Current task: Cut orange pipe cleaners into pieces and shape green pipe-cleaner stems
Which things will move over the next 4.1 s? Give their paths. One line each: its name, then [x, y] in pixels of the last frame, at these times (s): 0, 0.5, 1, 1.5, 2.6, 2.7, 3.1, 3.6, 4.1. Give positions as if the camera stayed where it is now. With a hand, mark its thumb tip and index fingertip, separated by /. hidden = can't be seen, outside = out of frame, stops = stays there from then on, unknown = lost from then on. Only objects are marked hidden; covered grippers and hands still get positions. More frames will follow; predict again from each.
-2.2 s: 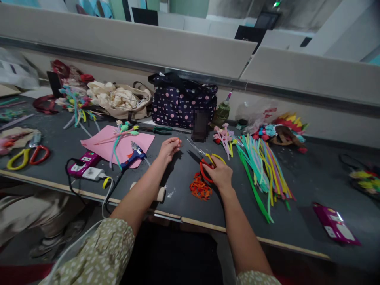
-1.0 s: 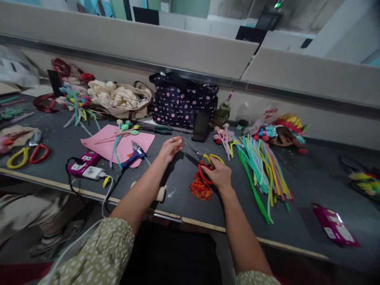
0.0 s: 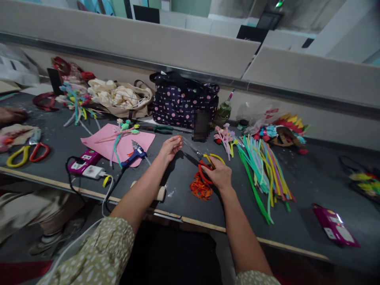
right hand: [202, 165]/[208, 157] [203, 165]/[208, 156] [202, 165]/[207, 156] [202, 165]/[207, 156] [202, 166]/[206, 158] [201, 166]/[205, 158] [203, 165]/[208, 157] [203, 165]/[209, 157] [209, 161]/[216, 156]

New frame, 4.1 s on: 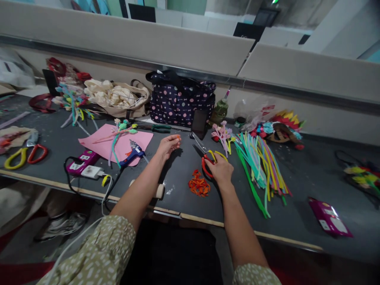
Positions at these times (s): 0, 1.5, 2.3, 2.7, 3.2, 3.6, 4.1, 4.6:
scissors with red and yellow handles: [205, 151] [215, 151] [216, 149] [212, 152] [201, 156] stops
small orange pipe-cleaner piece: hidden [204, 164] [203, 164] [188, 144] [181, 140] stops
left hand: [181, 139]/[180, 137] [199, 168]/[202, 167] [200, 164]/[202, 166] [190, 144]/[189, 145] [183, 139]/[182, 137] stops
right hand: [206, 159]/[213, 153] [212, 156]/[218, 152] [213, 156]/[218, 152] [211, 157]/[215, 152] [201, 163]/[204, 155] stops

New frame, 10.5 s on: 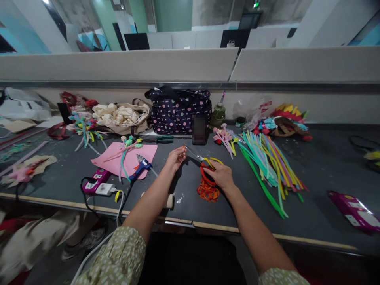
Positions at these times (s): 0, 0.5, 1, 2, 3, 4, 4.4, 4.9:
small orange pipe-cleaner piece: hidden hidden hidden hidden [201, 167] [189, 150] [182, 147] [183, 147]
left hand: [185, 149]/[184, 148] [182, 146]/[180, 146] [184, 147]/[182, 147] [185, 148]/[184, 150] [204, 170]/[203, 171] [191, 152]/[190, 151] [183, 147]/[182, 146] [184, 147]/[183, 146]

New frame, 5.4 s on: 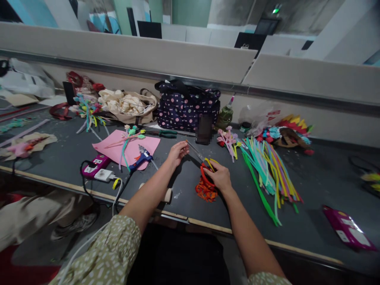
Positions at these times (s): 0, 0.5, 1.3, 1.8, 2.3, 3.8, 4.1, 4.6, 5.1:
scissors with red and yellow handles: [203, 160] [203, 160] [204, 159] [203, 159] [204, 159] [221, 153] [221, 153] [220, 153] [219, 155]
left hand: [188, 144]/[187, 143] [188, 144]/[186, 143] [188, 144]/[187, 143] [188, 145]/[187, 144] [188, 145]/[187, 144] [205, 168]/[206, 170] [209, 171]/[214, 171] [208, 168]/[210, 171] [207, 169]/[208, 171]
right hand: [204, 168]/[206, 161] [204, 168]/[206, 161] [205, 168]/[207, 161] [206, 168]/[207, 161] [206, 168]/[209, 161] [221, 158]/[219, 159] stops

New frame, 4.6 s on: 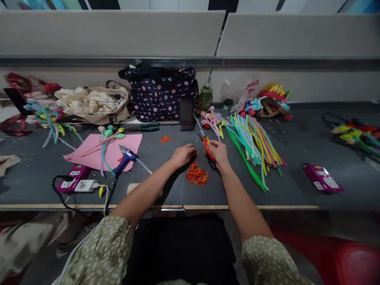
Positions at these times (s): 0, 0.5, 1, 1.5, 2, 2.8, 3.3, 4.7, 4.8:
scissors with red and yellow handles: [204, 137] [203, 139] [199, 139] [191, 145] stops
small orange pipe-cleaner piece: [197, 155] [197, 155] [173, 133] [168, 133] [167, 132] [168, 135] [167, 135] [163, 133] [163, 133]
left hand: [195, 154]/[198, 157] [195, 156]/[196, 157] [176, 134]/[175, 132] [169, 132]/[168, 132] [169, 133]/[167, 132] [169, 134]/[167, 134] [169, 134]/[167, 133] [162, 132]/[161, 133] [162, 131]/[161, 132]
right hand: [204, 141]/[204, 143] [203, 142]/[203, 144] [200, 146]/[200, 144] [193, 153]/[195, 145] [192, 154]/[194, 146] [191, 155]/[192, 147] [190, 155]/[192, 148] [191, 155]/[196, 145] [191, 155]/[196, 145]

